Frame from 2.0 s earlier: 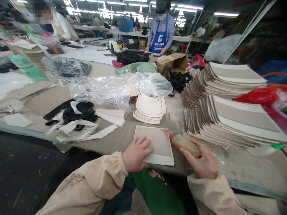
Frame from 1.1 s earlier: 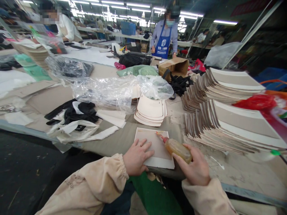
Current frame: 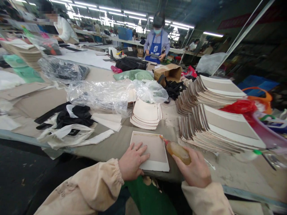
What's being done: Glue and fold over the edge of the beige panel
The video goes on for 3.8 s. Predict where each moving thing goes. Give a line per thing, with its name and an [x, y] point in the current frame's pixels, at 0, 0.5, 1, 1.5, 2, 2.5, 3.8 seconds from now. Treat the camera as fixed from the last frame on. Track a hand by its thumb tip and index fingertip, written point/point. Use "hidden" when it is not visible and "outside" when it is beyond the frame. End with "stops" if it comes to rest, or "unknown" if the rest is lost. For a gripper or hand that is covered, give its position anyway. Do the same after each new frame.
amber glue squeeze bottle: [177, 152] [168, 152] [160, 148] [175, 146] [214, 155] [180, 159] [185, 157]
left hand: [143, 175]/[151, 156] [143, 175]/[151, 156] [143, 176]/[151, 155] [146, 174]/[150, 154] [136, 150]/[134, 133] [139, 148]/[132, 135] [133, 150]/[132, 138]
right hand: [175, 154]/[183, 147] [166, 156]/[173, 147] [159, 153]/[165, 144] [180, 149]/[180, 142] [216, 163]/[205, 150] [176, 165]/[175, 155] [183, 164]/[190, 148]

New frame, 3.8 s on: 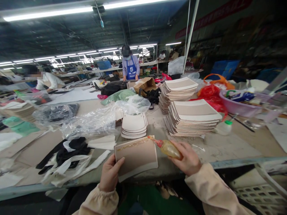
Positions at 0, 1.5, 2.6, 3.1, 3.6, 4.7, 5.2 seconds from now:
amber glue squeeze bottle: [170, 149] [160, 153] [176, 144] [191, 144] [188, 148] stops
beige panel with white border: [136, 157] [135, 157] [133, 157] [131, 158] [124, 162] [133, 165] [135, 164]
left hand: [124, 158]/[123, 149] [124, 160]/[123, 150] [121, 157]/[120, 151] [119, 158]/[120, 152] [115, 160]/[117, 153] [120, 161]/[124, 157] [118, 163]/[123, 157]
right hand: [171, 155]/[170, 140] [163, 157]/[161, 144] [174, 152]/[175, 140] [183, 147]/[190, 142] [183, 156]/[195, 147] [150, 151]/[150, 154] [151, 154]/[152, 154]

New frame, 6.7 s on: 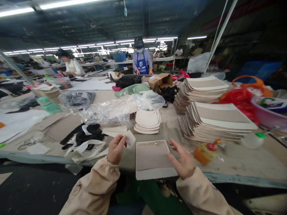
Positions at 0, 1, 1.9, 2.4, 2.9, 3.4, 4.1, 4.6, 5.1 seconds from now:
white fabric strip: [128, 139] [153, 147] [151, 145] [151, 144] [152, 144] [153, 144] [152, 145] [154, 146] [157, 144]
left hand: [126, 136]/[127, 139] [140, 144]/[140, 145] [141, 143]/[139, 137] [141, 157]/[141, 149] [142, 156]/[142, 148] [141, 153]/[138, 142] [141, 145]/[141, 144] [141, 147]/[139, 144] [144, 147]/[146, 144]
right hand: [168, 153]/[170, 140] [166, 147]/[165, 145] [165, 143]/[168, 137] [158, 156]/[157, 146] [158, 157]/[158, 146] [165, 151]/[169, 140] [170, 146]/[168, 142] [174, 146]/[171, 149] [176, 147]/[174, 147]

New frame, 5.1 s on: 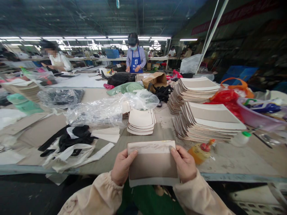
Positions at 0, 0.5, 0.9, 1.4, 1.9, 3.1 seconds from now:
beige panel with white border: [153, 163] [153, 165] [153, 166] [153, 167] [154, 169] [152, 169]
white fabric strip: [152, 148] [152, 149] [151, 150] [152, 151] stops
right hand: [171, 149]/[168, 149] [171, 150]/[169, 149] [171, 150]/[168, 150] [168, 152]/[164, 147] [168, 153]/[166, 144] [165, 156]/[162, 150]

